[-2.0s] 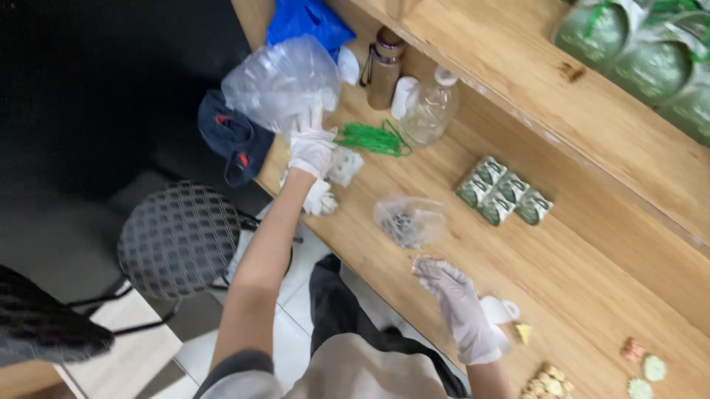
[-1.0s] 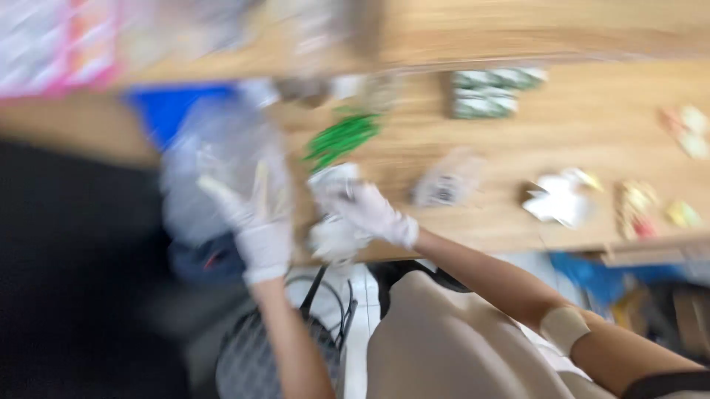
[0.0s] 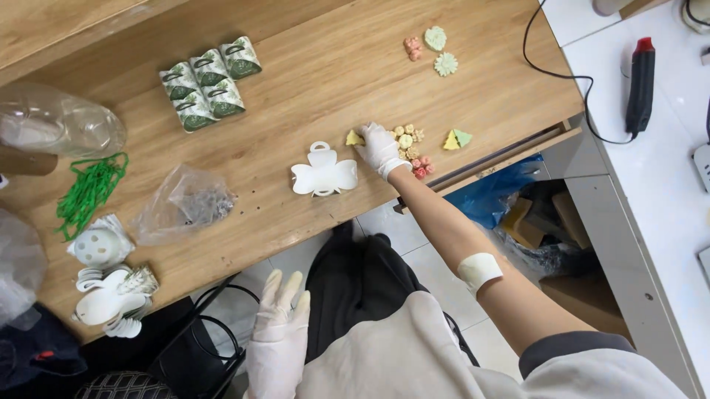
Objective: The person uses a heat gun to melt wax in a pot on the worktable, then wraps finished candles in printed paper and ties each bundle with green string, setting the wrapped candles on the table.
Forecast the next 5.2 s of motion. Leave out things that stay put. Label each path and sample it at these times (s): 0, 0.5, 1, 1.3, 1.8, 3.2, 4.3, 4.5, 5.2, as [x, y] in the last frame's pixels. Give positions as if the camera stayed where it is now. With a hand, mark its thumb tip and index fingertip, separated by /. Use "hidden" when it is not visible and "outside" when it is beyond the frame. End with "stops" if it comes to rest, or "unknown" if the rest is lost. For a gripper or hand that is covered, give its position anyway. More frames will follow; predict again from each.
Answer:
yellow tree-shaped candle: [354, 139] [526, 222] [684, 332] [707, 351] outside outside [697, 337] [689, 331] [690, 309]
small clear plastic candle case: [354, 139] [527, 223] [682, 332] [705, 349] outside outside [694, 340] [689, 333] [694, 313]
left hand: [307, 298]/[295, 274] [528, 233]/[528, 188] [697, 352]/[695, 303] outside outside outside [668, 319]/[672, 321] [644, 307]/[653, 306] [659, 290]/[662, 288]
right hand: [356, 145]/[359, 132] [520, 247]/[543, 213] [688, 343]/outside [707, 356]/outside outside outside [694, 347]/outside [694, 344]/outside outside

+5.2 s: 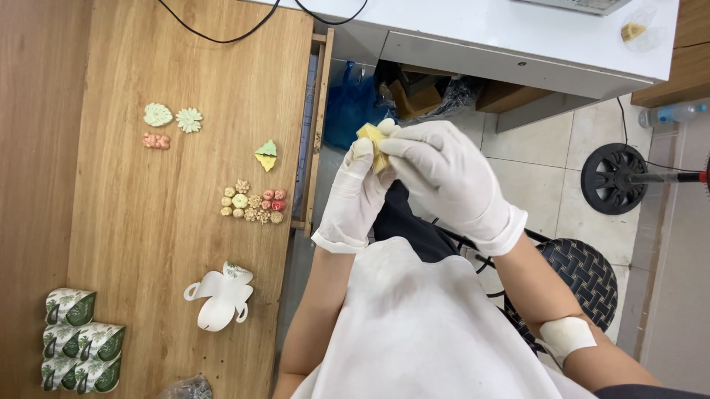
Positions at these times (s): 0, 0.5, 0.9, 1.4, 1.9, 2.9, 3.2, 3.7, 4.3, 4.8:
yellow tree-shaped candle: [374, 146] [389, 150] [395, 148] [369, 169] [414, 133] [420, 164] [420, 165] [422, 182] [413, 177] [428, 168]
small clear plastic candle case: [376, 149] [391, 150] [396, 148] [369, 169] [413, 134] [419, 164] [419, 165] [420, 182] [412, 177] [435, 171]
left hand: [362, 146]/[381, 128] [375, 146]/[385, 139] [369, 138]/[391, 124] [320, 110]/[370, 74] [378, 112]/[415, 100] [392, 121]/[434, 131] [416, 153]/[437, 144] [396, 145]/[429, 155] [393, 144]/[435, 146] [440, 195]/[427, 140]
right hand: [400, 161]/[398, 143] [412, 133]/[408, 121] [395, 177]/[385, 111] [367, 190]/[372, 138] [403, 165]/[409, 106] [418, 190]/[415, 138] [418, 197]/[417, 140] [415, 202]/[414, 133] [412, 203]/[406, 142] [423, 196]/[433, 143]

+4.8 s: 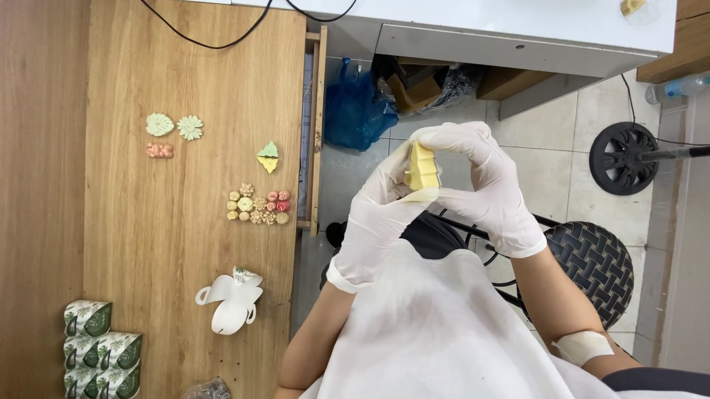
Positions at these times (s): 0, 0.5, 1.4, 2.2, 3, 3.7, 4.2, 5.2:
yellow tree-shaped candle: [422, 167] [394, 168] [399, 183] [418, 197] [480, 147] outside outside outside
small clear plastic candle case: [429, 170] [392, 172] [392, 187] [406, 202] [428, 182] [542, 87] hidden hidden
left hand: [435, 195]/[419, 138] [412, 183]/[385, 139] [400, 203]/[399, 145] [435, 241]/[425, 158] [422, 159]/[428, 131] [563, 42]/[566, 54] outside outside
right hand: [418, 197]/[425, 141] [443, 178]/[446, 168] [417, 189]/[419, 187] [427, 206]/[442, 199] [479, 163]/[485, 168] [567, 92]/[604, 17] outside outside

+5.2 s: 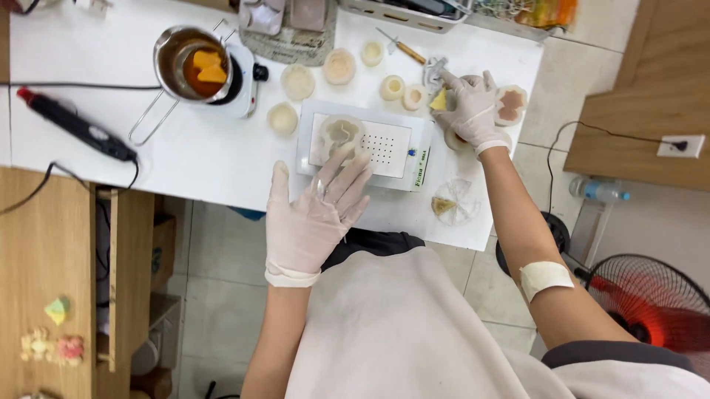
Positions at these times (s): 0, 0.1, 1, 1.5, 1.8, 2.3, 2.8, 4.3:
yellow tree-shaped candle: [440, 101] [437, 102] [524, 119] [524, 119] [524, 119] [524, 119] [524, 119] hidden
left hand: [277, 166]/[345, 151] [278, 165]/[348, 149] [388, 203]/[413, 180] [364, 204]/[390, 181] [358, 204]/[383, 181] [371, 209]/[390, 193] [331, 224]/[355, 206] outside
right hand: [433, 117]/[441, 76] [434, 118]/[442, 76] [486, 200]/[505, 174] [494, 195]/[486, 168] [488, 190]/[485, 168] [492, 182]/[488, 163] [498, 175]/[500, 158] [27, 366]/[29, 360]

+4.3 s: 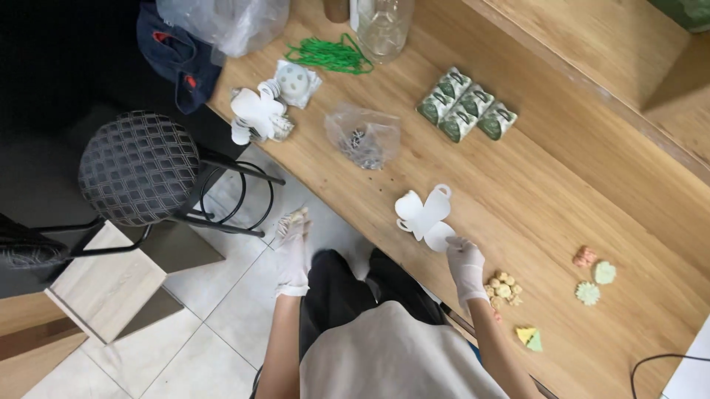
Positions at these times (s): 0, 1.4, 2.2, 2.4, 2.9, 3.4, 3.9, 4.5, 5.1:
unfolded white paper box: [426, 217] [259, 88] [252, 121] stops
green leaf-print paper box: [457, 124] [457, 124] [428, 123] [418, 176] [428, 211] [421, 215] [416, 192] [423, 162] [427, 200]
left hand: [298, 217]/[305, 214] [218, 85]/[217, 91] [369, 182]/[366, 172] [413, 195]/[403, 178] [420, 207]/[419, 202] [420, 216]/[418, 207] [409, 178]/[414, 175] [427, 197]/[426, 193] [418, 216]/[418, 206]
right hand: [446, 246]/[446, 241] [267, 95]/[273, 72] [434, 119]/[439, 116] [430, 164]/[433, 157] [427, 204]/[433, 204] [422, 206]/[427, 201] [441, 202]/[450, 200] [429, 169]/[433, 168] [434, 208]/[437, 209]

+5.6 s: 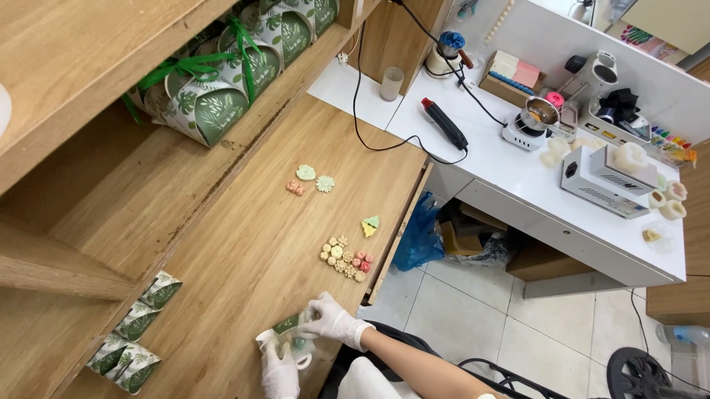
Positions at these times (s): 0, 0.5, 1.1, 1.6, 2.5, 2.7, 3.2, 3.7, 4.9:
green leaf-print paper box: [285, 336] [293, 322] [247, 353] stops
clear packet of candles with printed paper: hidden hidden [273, 344] [279, 343] [278, 331] [283, 333] [273, 337] [278, 336] [283, 294]
left hand: [288, 345]/[275, 339] [298, 338]/[285, 312] [275, 355]/[265, 318] [293, 347]/[261, 319] [289, 338]/[277, 318] [284, 341]/[274, 318] [271, 339]/[265, 319] [291, 344]/[281, 326] [256, 327]/[244, 283]
right hand: [302, 332]/[309, 325] [328, 322]/[310, 311] [297, 317]/[285, 298] [293, 344]/[291, 316] [298, 343]/[291, 305] [305, 327]/[295, 304] [311, 306]/[309, 291] [299, 326]/[294, 313] [312, 325]/[313, 317]

